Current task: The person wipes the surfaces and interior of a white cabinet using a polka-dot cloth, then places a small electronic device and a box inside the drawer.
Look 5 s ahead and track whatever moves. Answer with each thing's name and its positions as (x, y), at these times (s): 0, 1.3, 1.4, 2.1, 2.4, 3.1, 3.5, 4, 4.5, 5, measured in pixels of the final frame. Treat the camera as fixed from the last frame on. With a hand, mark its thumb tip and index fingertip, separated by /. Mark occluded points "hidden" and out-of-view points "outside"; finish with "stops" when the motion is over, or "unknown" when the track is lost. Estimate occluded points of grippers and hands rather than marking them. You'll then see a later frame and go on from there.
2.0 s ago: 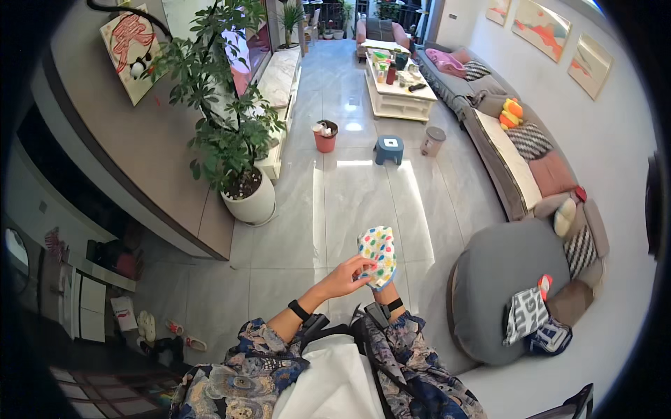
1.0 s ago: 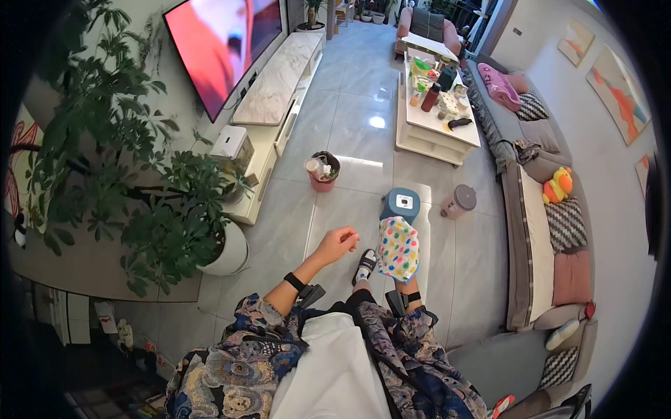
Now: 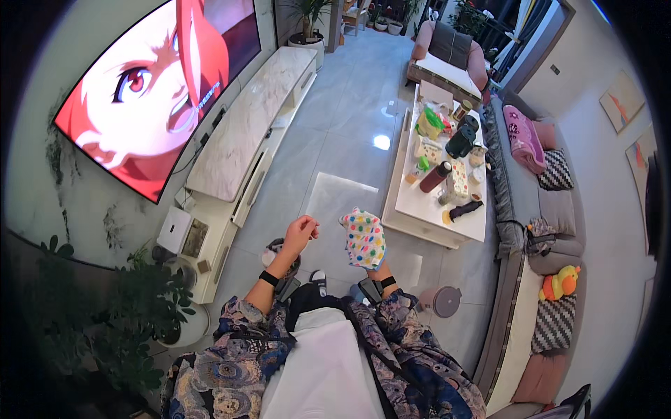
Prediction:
polka-dot cloth: (364, 238) (373, 167) (379, 163) (372, 134) (374, 126) (355, 117) (339, 109) (325, 107) (330, 98) (317, 136)
left hand: (313, 220)/(317, 225) (321, 152)/(326, 156) (325, 148)/(330, 151) (319, 138)/(324, 140) (325, 144)/(330, 146) (309, 125)/(311, 125) (296, 104)/(288, 95) (294, 101)/(284, 93) (317, 105)/(301, 94) (323, 111)/(310, 100)
right hand: (358, 255)/(358, 237) (373, 183)/(368, 170) (375, 178)/(371, 165) (376, 149)/(367, 139) (382, 141)/(370, 133) (362, 131)/(353, 126) (334, 126)/(329, 120) (320, 121)/(317, 113) (318, 119)/(315, 109) (301, 157)/(294, 145)

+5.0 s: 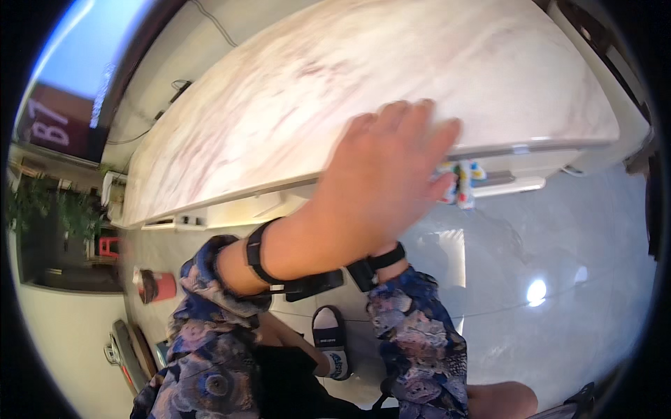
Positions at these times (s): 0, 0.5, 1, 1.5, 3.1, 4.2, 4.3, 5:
polka-dot cloth: (461, 181) (522, 163) (376, 189) (518, 180) (338, 190) (403, 193) (359, 201) (524, 173)
left hand: (443, 175)/(451, 126) (358, 171)/(366, 126) (369, 163)/(375, 128) (341, 164)/(349, 134) (333, 161)/(336, 139) (364, 160)/(377, 136) (362, 163)/(374, 138) (413, 184)/(418, 162)
right hand: (409, 170)/(421, 150) (462, 156)/(477, 139) (375, 193)/(386, 173) (471, 179)/(488, 164) (342, 185)/(330, 169) (387, 186)/(399, 175) (358, 189)/(370, 178) (526, 160)/(524, 150)

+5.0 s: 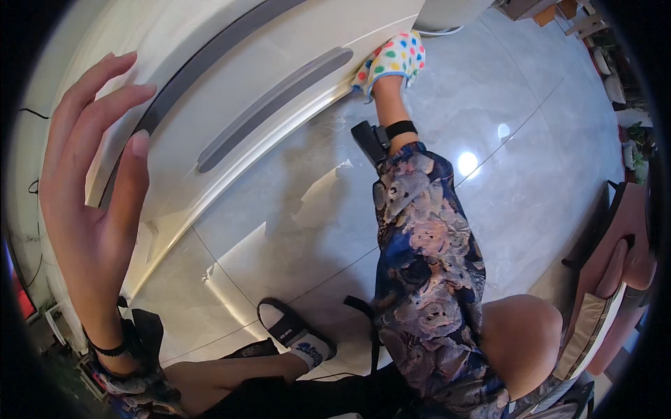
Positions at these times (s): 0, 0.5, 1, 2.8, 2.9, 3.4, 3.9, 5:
polka-dot cloth: (392, 60) (261, 170) (356, 99) (394, 84) (391, 85) (355, 116) (329, 120) hidden
left hand: (136, 133)/(143, 94) (142, 115)/(150, 69) (146, 118)/(173, 72) (158, 96)/(171, 41) (140, 84)/(152, 29) unknown
right hand: (388, 43)/(381, 36) (237, 180)/(247, 158) (330, 106)/(341, 87) (374, 87)/(380, 72) (369, 90)/(374, 74) (329, 115)/(333, 103) (308, 121)/(313, 102) (282, 56)/(296, 43)

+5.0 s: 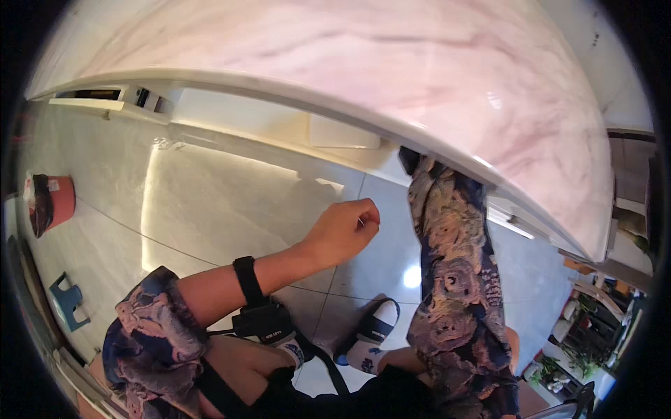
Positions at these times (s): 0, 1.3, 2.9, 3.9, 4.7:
white router box: (343, 133) (343, 133) (343, 133) (378, 114) (386, 124)
left hand: (377, 222)/(377, 220) (293, 223)/(302, 227) (320, 174)/(323, 178) (343, 96)/(346, 107) (361, 106)/(365, 117)

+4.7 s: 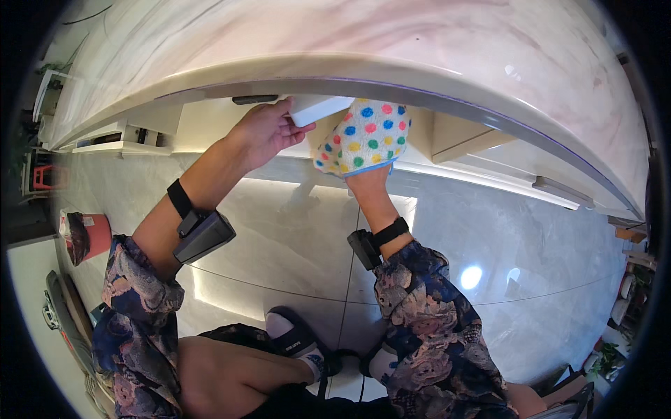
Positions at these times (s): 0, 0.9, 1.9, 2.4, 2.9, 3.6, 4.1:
polka-dot cloth: (365, 137) (355, 134) (352, 132) (351, 132) (351, 129) stops
white router box: (318, 107) (306, 104) stops
left hand: (290, 99)/(302, 107) (283, 98)/(296, 106) stops
right hand: (338, 150)/(346, 126) (332, 137)/(345, 114) (329, 135)/(346, 106) (329, 136)/(342, 110) (343, 119)/(359, 97) (339, 115)/(343, 99) (342, 119)/(345, 101)

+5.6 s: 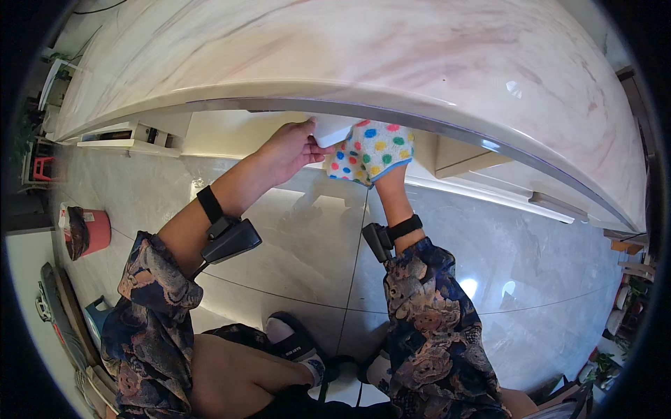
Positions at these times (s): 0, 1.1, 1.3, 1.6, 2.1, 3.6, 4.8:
polka-dot cloth: (371, 151) (366, 135) (331, 153) (352, 148) (351, 134) (309, 127) (328, 135)
white router box: (333, 128) (323, 129) (299, 119) (314, 129) (309, 127) (285, 126) (303, 121)
left hand: (313, 120)/(325, 131) (303, 138)/(308, 147) (301, 141)/(308, 152) (306, 138)/(315, 150) (302, 136)/(309, 147) (290, 136)/(297, 147) (309, 131)/(314, 143)
right hand: (355, 145)/(359, 129) (347, 145)/(343, 125) (314, 165)/(312, 144) (343, 162)/(342, 143) (333, 145)/(331, 128) (326, 123)/(328, 119) (326, 102)/(330, 97)

